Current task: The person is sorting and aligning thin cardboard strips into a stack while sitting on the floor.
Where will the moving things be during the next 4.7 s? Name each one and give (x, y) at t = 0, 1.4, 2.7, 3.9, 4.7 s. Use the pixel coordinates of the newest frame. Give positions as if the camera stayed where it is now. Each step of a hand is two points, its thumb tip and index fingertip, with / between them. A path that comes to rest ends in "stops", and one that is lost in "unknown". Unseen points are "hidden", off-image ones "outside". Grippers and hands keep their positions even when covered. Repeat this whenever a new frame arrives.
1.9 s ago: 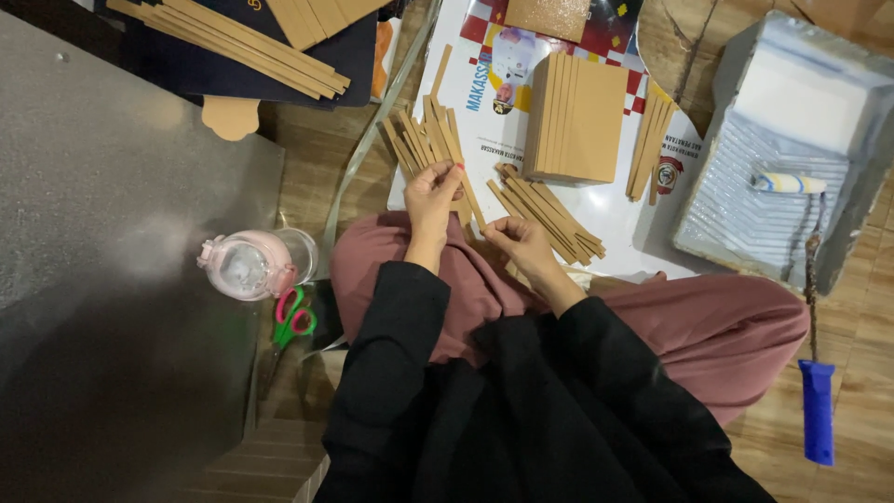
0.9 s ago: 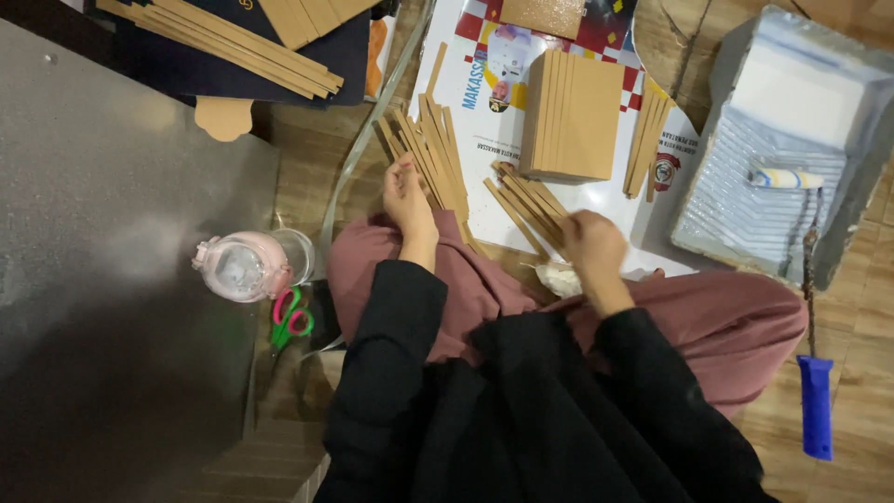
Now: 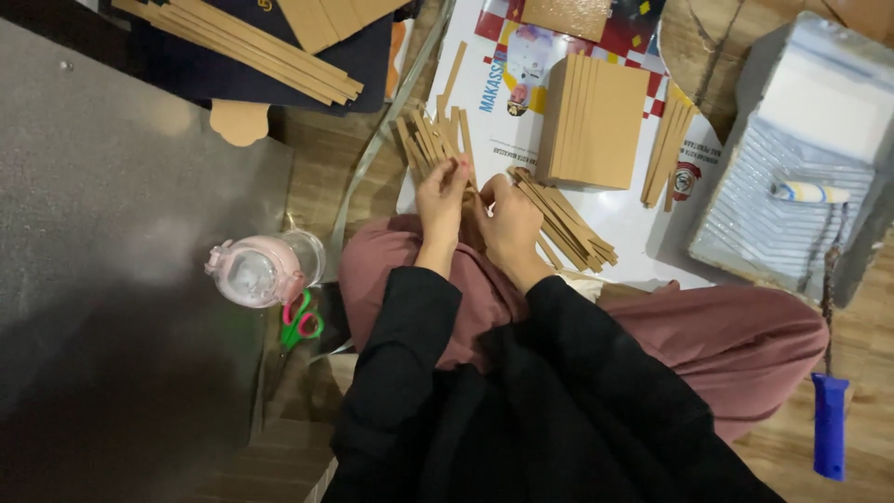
thin cardboard strip: (468, 156) (471, 174) (475, 196) (594, 223) (664, 163)
right hand: (477, 199)/(487, 199) (502, 224)/(493, 225) (496, 251)/(492, 251) (609, 242)/(610, 235) (649, 208)/(654, 202)

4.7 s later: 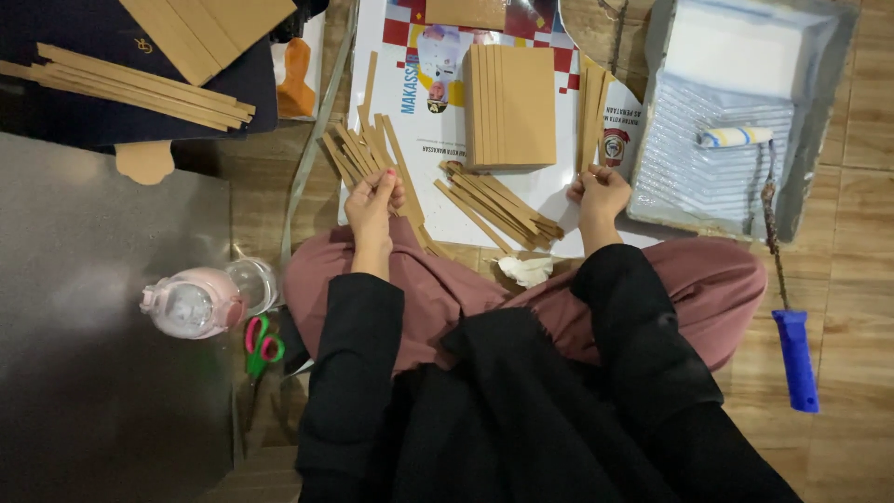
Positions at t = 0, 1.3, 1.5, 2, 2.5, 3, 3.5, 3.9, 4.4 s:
thin cardboard strip: hidden hidden hidden hidden (395, 162) (398, 164) (402, 175) (391, 173) (426, 177)
left hand: (391, 172)/(390, 173) (343, 185)/(341, 177) (349, 187)/(345, 176) (391, 179)/(384, 171) (371, 182)/(369, 176) (395, 181)/(389, 179) (386, 176)/(386, 176) (392, 178)/(390, 178) (378, 180)/(377, 180)
right hand: (588, 175)/(592, 168) (392, 206)/(404, 197) (394, 209)/(405, 201) (407, 201)/(418, 201) (418, 212)/(427, 206) (411, 202)/(413, 203) (430, 192)/(424, 195) (420, 209)/(425, 192) (456, 211)/(458, 201)

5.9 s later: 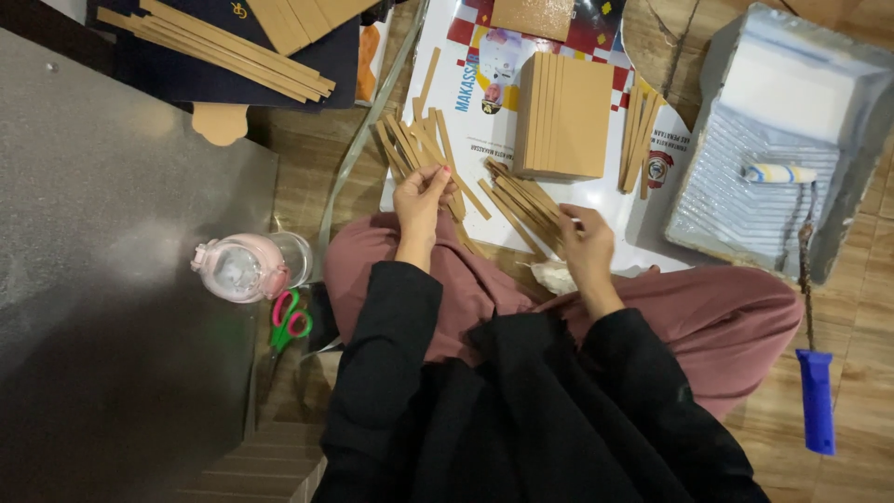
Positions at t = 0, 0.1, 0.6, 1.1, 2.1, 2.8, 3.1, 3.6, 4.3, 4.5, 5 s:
thin cardboard strip: (453, 172) (460, 180) (482, 174) (474, 181) (528, 153) (636, 149) (635, 145) hidden hidden hidden hidden
thin cardboard strip: hidden hidden hidden hidden hidden hidden hidden hidden (431, 149) (442, 158) (448, 163)
left hand: (445, 170)/(442, 169) (453, 173)/(450, 173) (475, 183)/(477, 181) (472, 186)/(470, 181) (457, 175)/(463, 168) (458, 179)/(459, 168) (428, 171)/(425, 161) (396, 166)/(394, 164) (427, 161)/(427, 158) (444, 167)/(437, 163) (445, 169)/(440, 167)
right hand: (563, 218)/(562, 207) (531, 216)/(527, 212) (492, 226)/(493, 230) (510, 231)/(500, 221) (550, 206)/(550, 203) (630, 195)/(634, 191) (636, 201)/(632, 193) (440, 216)/(452, 191) (450, 199)/(451, 197) (458, 204)/(458, 199) (465, 209)/(462, 207)

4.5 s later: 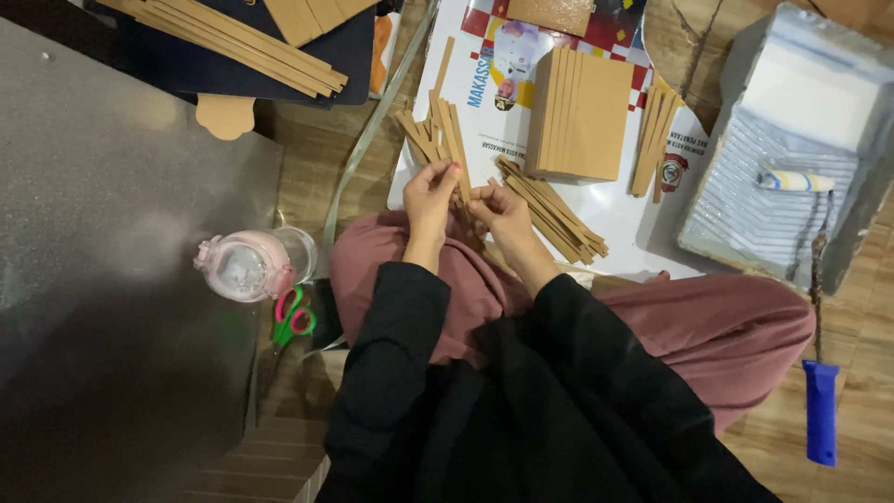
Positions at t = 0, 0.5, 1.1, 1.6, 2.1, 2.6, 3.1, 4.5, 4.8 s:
thin cardboard strip: (457, 156) (462, 162) (529, 211) (544, 199) hidden hidden hidden hidden hidden
thin cardboard strip: hidden hidden hidden hidden (405, 142) (398, 141) hidden (421, 145) (426, 145)
left hand: (458, 165)/(450, 161) (459, 168)/(454, 165) (431, 166)/(415, 159) (443, 170)/(420, 171) (420, 160)/(412, 164) (417, 151)/(411, 156) (425, 153)/(431, 155) (427, 158)/(431, 151) (432, 159)/(433, 153)
right hand: (471, 205)/(471, 199) (478, 210)/(475, 208) (564, 239)/(567, 229) (586, 235)/(589, 237) (523, 221)/(527, 219) (448, 204)/(456, 195) (454, 214)/(462, 206) (453, 203)/(461, 194) (444, 202)/(456, 194)

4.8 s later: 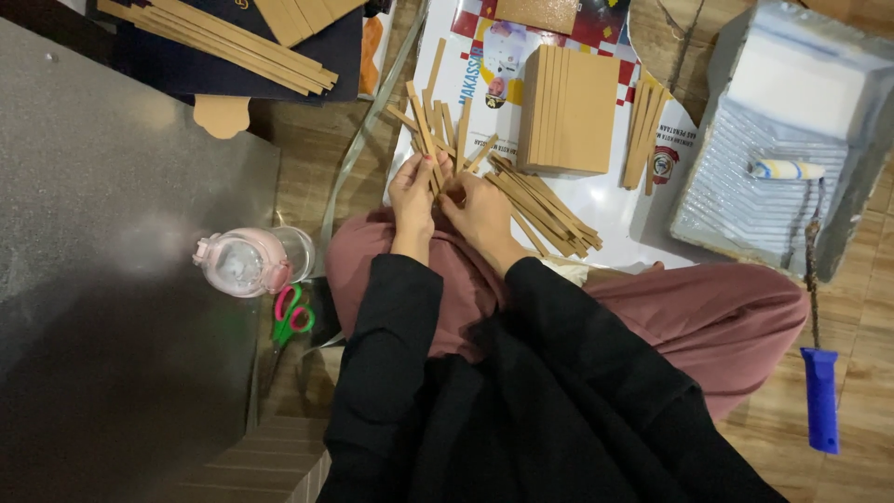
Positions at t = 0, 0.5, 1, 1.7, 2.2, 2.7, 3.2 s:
pair of thin cardboard strips: (425, 137) (495, 141) (552, 178) (536, 191) (536, 200) hidden hidden
thin cardboard strip: (420, 145) (413, 134) (421, 146) (439, 149) (432, 140) (458, 149) (441, 154)
left hand: (427, 159)/(427, 153) (421, 159)/(422, 150) (450, 164)/(441, 166) (459, 181)/(449, 178) (460, 170)/(452, 169) (477, 179)/(468, 178) (441, 162)/(453, 154)
right hand: (440, 200)/(451, 192) (492, 192)/(493, 187) (562, 225)/(563, 219) (561, 230)/(559, 222) (570, 227)/(567, 223) (486, 208)/(489, 203) (487, 209)/(484, 205)

